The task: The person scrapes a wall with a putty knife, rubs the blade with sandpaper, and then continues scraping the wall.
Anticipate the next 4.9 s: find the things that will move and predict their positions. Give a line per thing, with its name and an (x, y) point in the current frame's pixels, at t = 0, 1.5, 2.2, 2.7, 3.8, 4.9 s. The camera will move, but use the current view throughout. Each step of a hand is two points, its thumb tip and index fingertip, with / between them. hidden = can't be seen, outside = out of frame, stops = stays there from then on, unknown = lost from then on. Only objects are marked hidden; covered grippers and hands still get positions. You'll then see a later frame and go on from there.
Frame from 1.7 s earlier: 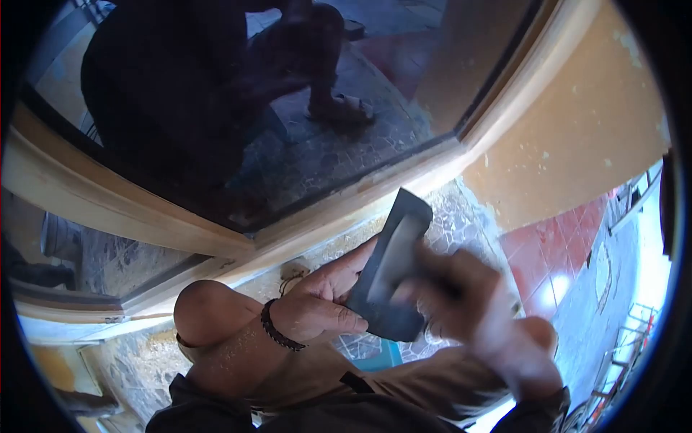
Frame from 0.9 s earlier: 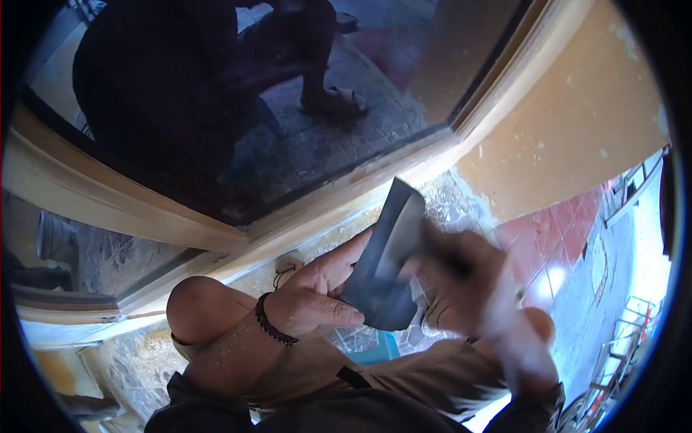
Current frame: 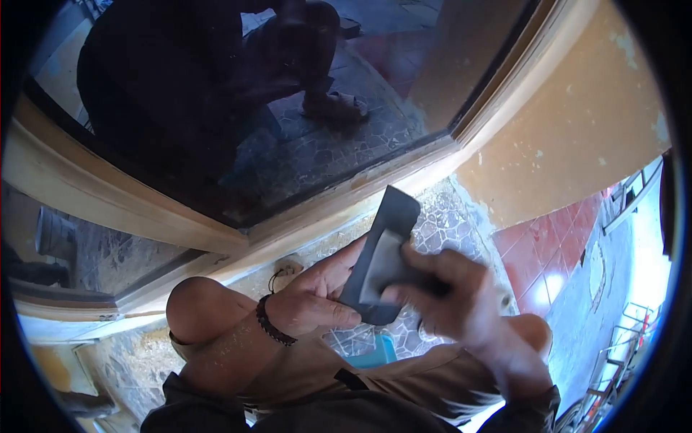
putty knife with wooden handle: (413, 278) (421, 258) (400, 290) (435, 252) (401, 301) (494, 200)
sandpaper piece, dark with pale green back: (381, 251) (386, 266) (385, 248) (375, 265) (378, 255) (376, 254)
left hand: (361, 326)/(385, 235) (350, 331)/(384, 236) (353, 330)/(371, 235) (355, 336)/(373, 236) (352, 337)/(372, 240) (353, 319)/(375, 237)
right hand: (400, 291)/(414, 251) (410, 293)/(421, 242) (420, 312)/(407, 273) (434, 284)/(436, 235) (422, 312)/(414, 274) (486, 216)/(494, 187)

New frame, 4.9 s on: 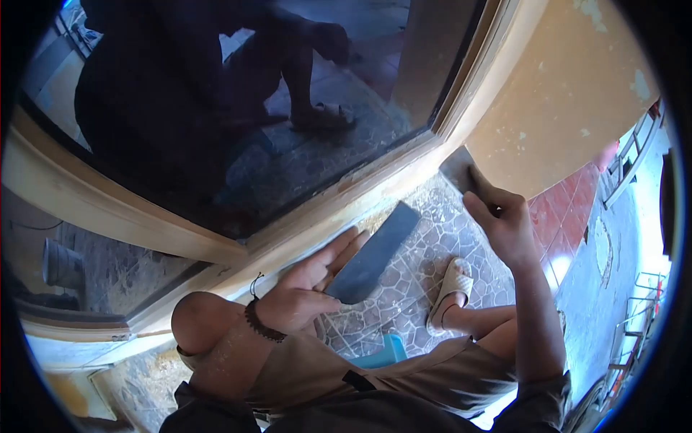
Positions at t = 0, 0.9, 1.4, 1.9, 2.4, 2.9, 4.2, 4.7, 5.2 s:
putty knife with wooden handle: (471, 184) (503, 289) (400, 269) (360, 249) (365, 225) (378, 218) stops
sandpaper piece, dark with pale green back: (374, 254) (401, 317) stops
left hand: (343, 310)/(359, 232) (469, 268)/(463, 250) (393, 177)/(383, 173) (388, 185)/(410, 177) (387, 187)/(397, 181) stops
right hand: (464, 200)/(472, 172) (489, 312)/(474, 300) (388, 266)/(384, 267) (358, 245)/(357, 241) (368, 226)/(366, 220) (378, 220)/(369, 220) stops

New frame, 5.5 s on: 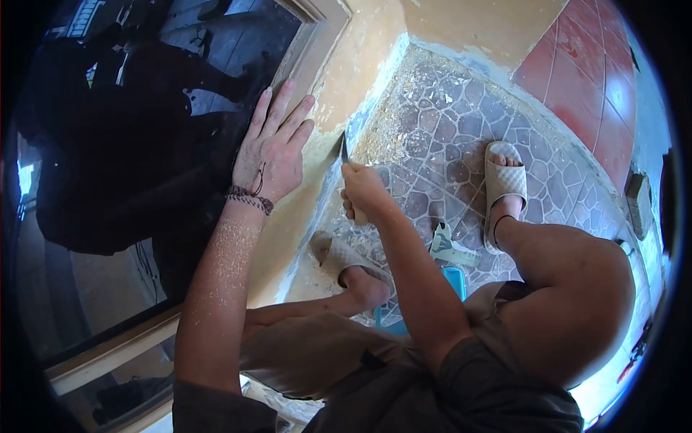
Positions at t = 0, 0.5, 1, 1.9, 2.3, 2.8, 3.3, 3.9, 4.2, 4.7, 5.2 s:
putty knife with wooden handle: (346, 162) (334, 174) (333, 176) (340, 170) (342, 171) (342, 170) (343, 170) (341, 168) (344, 167) (341, 167) (335, 167)
right hand: (342, 166)/(336, 174) (322, 181)/(337, 153) (327, 189)/(336, 156) (338, 149)/(338, 157) (338, 147)/(334, 169) (337, 146)/(333, 167) (341, 145)/(334, 167) (340, 141)/(332, 166) (342, 142)/(335, 169) (338, 140)/(332, 167) (336, 143)/(328, 164)

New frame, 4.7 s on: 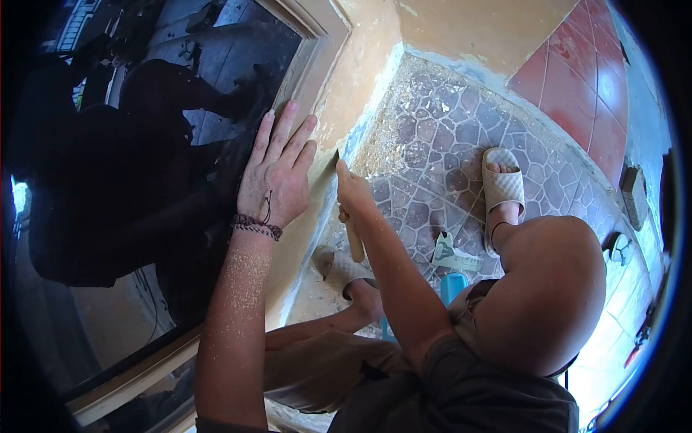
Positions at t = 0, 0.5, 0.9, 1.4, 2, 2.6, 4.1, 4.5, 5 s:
putty knife with wooden handle: (343, 184) (336, 184) (332, 185) (334, 217) (322, 206) (327, 197) (343, 185) stops
right hand: (340, 157)/(334, 183) (338, 160)/(329, 181) (330, 164)/(325, 177) (338, 197)/(333, 203) (327, 184)/(322, 204) (327, 182)/(318, 204) (340, 170)/(334, 192) (342, 167)/(336, 188) (342, 169)/(334, 194)

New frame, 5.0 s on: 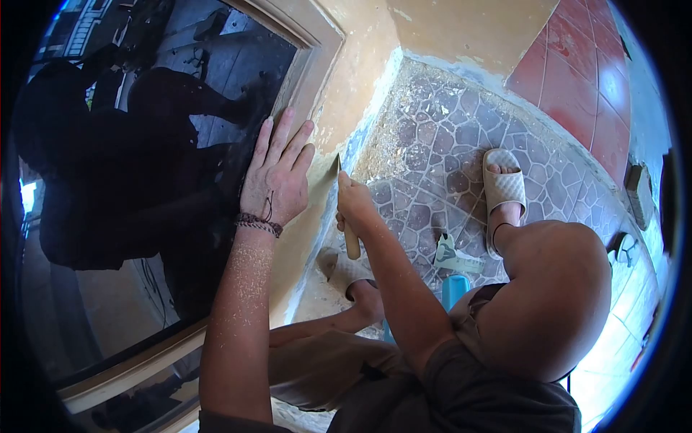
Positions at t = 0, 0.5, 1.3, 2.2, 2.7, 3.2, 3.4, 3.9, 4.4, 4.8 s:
putty knife with wooden handle: (342, 186) (345, 183) (345, 184) (341, 186) (348, 174) (341, 187) (341, 181) (333, 192) (327, 198) (335, 187)
right hand: (342, 172)/(334, 195) (343, 168)/(340, 192) (343, 170)/(336, 190) (340, 169)/(335, 193) (348, 162)/(337, 184) (338, 173)/(332, 195) (342, 164)/(333, 183) (326, 185)/(337, 180) (322, 190)/(332, 182) (329, 172)/(333, 174)

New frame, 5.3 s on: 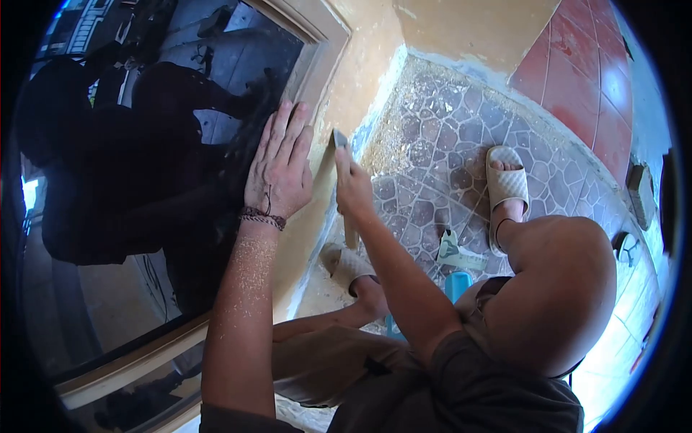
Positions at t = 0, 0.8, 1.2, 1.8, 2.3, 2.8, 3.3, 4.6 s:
putty knife with wooden handle: (344, 169) (337, 206) (337, 181) (334, 172) (346, 187) (344, 209) (332, 231) (319, 186)
left hand: (301, 156)/(309, 128) (349, 229)/(326, 229) (350, 188)/(338, 200) (342, 177)/(336, 188) (352, 196)/(352, 208) (343, 239)/(349, 262) (331, 216)/(348, 202) (319, 185)/(323, 169)
right hand: (339, 153)/(340, 160) (336, 187)/(323, 209) (336, 167)/(329, 199) (327, 162)/(330, 183) (341, 161)/(343, 175) (334, 209)/(336, 199) (326, 243)/(320, 229) (313, 205)/(309, 189)

